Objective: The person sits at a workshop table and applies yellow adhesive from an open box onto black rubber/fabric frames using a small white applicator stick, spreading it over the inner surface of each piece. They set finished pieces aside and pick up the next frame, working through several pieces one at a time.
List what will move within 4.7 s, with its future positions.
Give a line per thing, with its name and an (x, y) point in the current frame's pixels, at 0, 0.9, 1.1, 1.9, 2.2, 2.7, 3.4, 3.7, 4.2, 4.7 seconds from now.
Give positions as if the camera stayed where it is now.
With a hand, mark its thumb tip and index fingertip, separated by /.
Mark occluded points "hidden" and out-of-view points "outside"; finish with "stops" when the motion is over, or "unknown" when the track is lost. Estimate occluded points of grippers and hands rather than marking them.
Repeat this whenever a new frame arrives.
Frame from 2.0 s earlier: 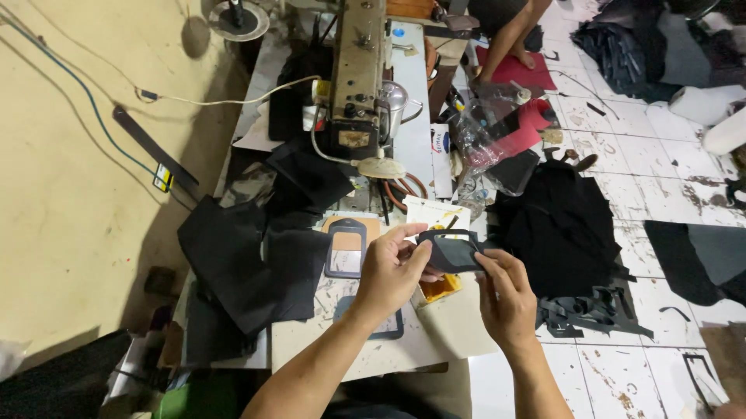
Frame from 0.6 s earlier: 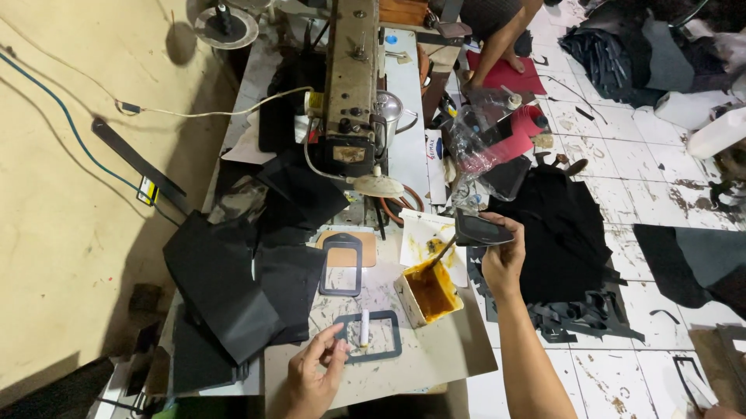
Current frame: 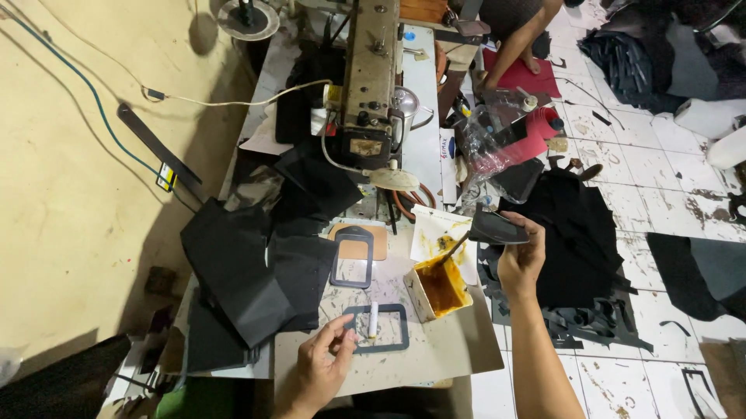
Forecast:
black card holder with clear window: (499, 228) (361, 304) (318, 305) (289, 252) stops
white applicator stick: (373, 320) (373, 320) (373, 320) (373, 320) (373, 320) (373, 320) (392, 306) (399, 304) stops
open box of yellow adhesive: (438, 289) (438, 289) (438, 289) (441, 270) (438, 258) stops
left hand: (350, 335)/(351, 317) (329, 311)/(333, 286) (302, 306)/(297, 279) (268, 243)/(263, 219) (335, 311)/(332, 280) (363, 349)/(351, 303) (364, 351)/(353, 310) (362, 351)/(350, 313) (358, 347)/(349, 315) (358, 345)/(351, 314)
right hand: (513, 235)/(515, 224) (402, 316)/(389, 303) (362, 332)/(349, 311) (431, 297)/(461, 257) (437, 295)/(459, 246) (424, 301)/(424, 277) (400, 315)/(397, 300) (403, 308)/(406, 285) (408, 307)/(412, 287) (405, 311)/(406, 290)

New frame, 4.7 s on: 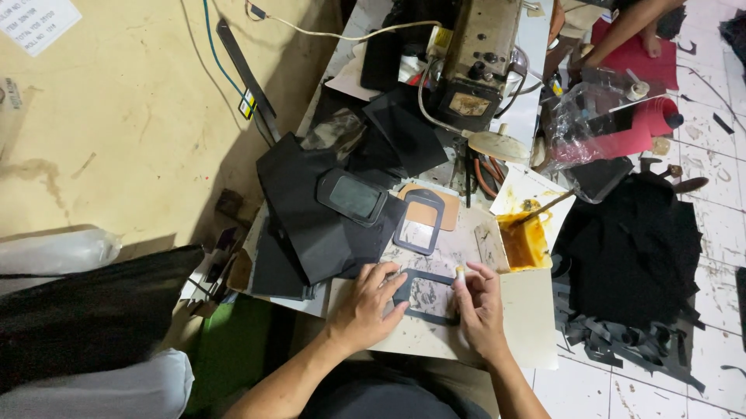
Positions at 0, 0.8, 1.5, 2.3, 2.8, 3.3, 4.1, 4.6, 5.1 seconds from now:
white applicator stick: (460, 277) (468, 289) (467, 286) (469, 287) (469, 286) (465, 283) (556, 249) (524, 232) (522, 238)
left hand: (406, 304)/(405, 274) (403, 306)/(407, 274) (404, 306)/(407, 282) (405, 306)/(399, 313) (401, 302)/(398, 310) (390, 298)/(398, 307) (403, 306)/(403, 266) stops
right hand: (460, 284)/(465, 264) (458, 286)/(459, 271) (459, 286)/(459, 277) (460, 288)/(461, 279) (461, 288)/(462, 278) (458, 287)/(460, 276) (557, 251)/(565, 240) (526, 233)/(522, 230) (524, 236)/(518, 235)

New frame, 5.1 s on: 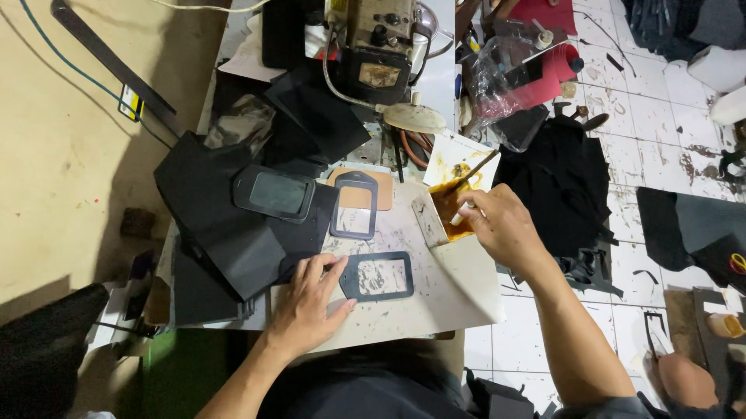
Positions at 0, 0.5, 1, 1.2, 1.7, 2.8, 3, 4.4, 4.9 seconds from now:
white applicator stick: (462, 214) (477, 232) (457, 258) (391, 259) (368, 259) (370, 279) (368, 280) (454, 212) (463, 235)
left hand: (354, 303)/(345, 259) (353, 302)/(348, 261) (354, 302)/(351, 262) (349, 302)/(352, 263) (349, 302)/(352, 263) (350, 298)/(353, 261) (350, 299)/(353, 261) (343, 265)/(357, 249) (350, 256)/(352, 253)
right hand: (463, 212)/(458, 211) (484, 218)/(474, 217) (473, 261)/(469, 247) (400, 258)/(395, 247) (373, 258)/(368, 252) (376, 280)/(369, 273) (374, 281)/(367, 274) (453, 211)/(452, 206) (468, 230)/(457, 222)

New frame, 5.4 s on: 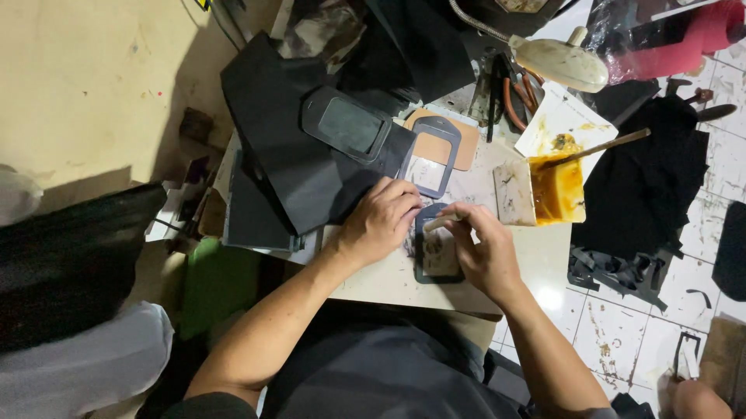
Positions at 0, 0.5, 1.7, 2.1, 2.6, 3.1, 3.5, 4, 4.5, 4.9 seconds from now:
black card holder frame: (439, 244) (438, 243) (440, 246) (441, 246) (424, 251) (434, 247) (441, 255) (440, 256) (435, 252) (435, 251)
white applicator stick: (442, 221) (433, 230) (442, 286) (549, 250) (551, 191) (557, 196) (571, 233) (459, 245) (425, 223) (423, 230)
left hand: (418, 211)/(419, 208) (417, 209)/(417, 208) (416, 209)/(417, 208) (420, 215)/(420, 209) (423, 222)/(425, 213) (400, 277)/(415, 269) (395, 250)/(403, 232) (400, 243)/(407, 223) stops
right hand: (442, 222)/(439, 212) (439, 228)/(430, 222) (446, 288)/(442, 274) (567, 258)/(571, 245) (558, 189)/(553, 185) (563, 193)/(554, 193) (581, 231)/(572, 218) (470, 242)/(469, 229) (432, 220)/(431, 212) (430, 227)/(430, 218)

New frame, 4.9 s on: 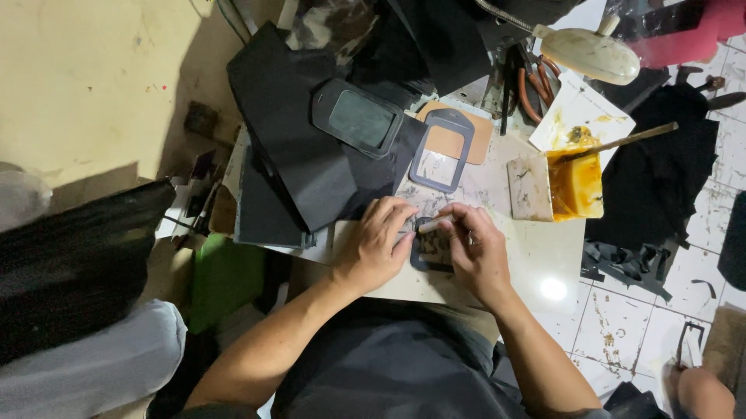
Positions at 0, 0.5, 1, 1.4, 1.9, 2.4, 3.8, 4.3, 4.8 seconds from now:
white applicator stick: (434, 223) (434, 234) (436, 221) (433, 234) (430, 247) (424, 252) (432, 219) (435, 235) (436, 250)
left hand: (410, 235)/(418, 214) (411, 235)/(420, 212) (410, 236)/(420, 213) (409, 234)/(419, 210) (438, 301)/(430, 318) (448, 300)/(449, 300) (436, 285)/(431, 293) (433, 285)/(421, 301) (428, 287)/(426, 298)
right hand: (442, 220)/(442, 211) (443, 233)/(441, 223) (443, 220)/(443, 211) (441, 233)/(439, 223) (439, 246)/(435, 240) (426, 262)/(424, 246) (446, 219)/(440, 213) (448, 233)/(441, 225) (443, 249)/(434, 245)

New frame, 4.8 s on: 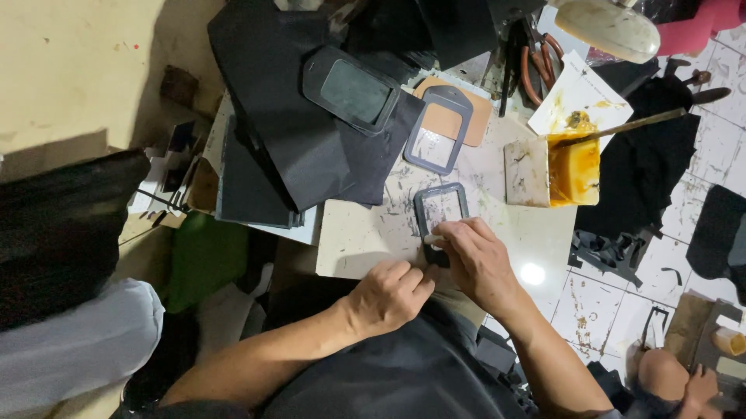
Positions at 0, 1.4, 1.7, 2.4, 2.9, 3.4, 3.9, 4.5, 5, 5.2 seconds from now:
black card holder frame: (444, 225) (459, 233) (437, 228) (430, 224) (432, 238) (446, 236) (433, 235) stops
white applicator stick: (435, 239) (480, 205) (489, 214) (497, 122) stops
left hand: (425, 275)/(422, 287) (431, 268)/(420, 277) (399, 233)/(390, 225) (402, 250)/(394, 229) (401, 256)/(401, 227) (399, 114)/(414, 104) (345, 8)/outside outside outside outside
right hand: (442, 238)/(433, 233) (500, 207)/(499, 200) (496, 217)/(498, 211) (464, 164)/(486, 129) (467, 190)/(471, 164) (487, 236)/(474, 229) (471, 256)/(465, 233) (468, 256)/(467, 232) (467, 260)/(467, 235) (471, 261)/(468, 238)

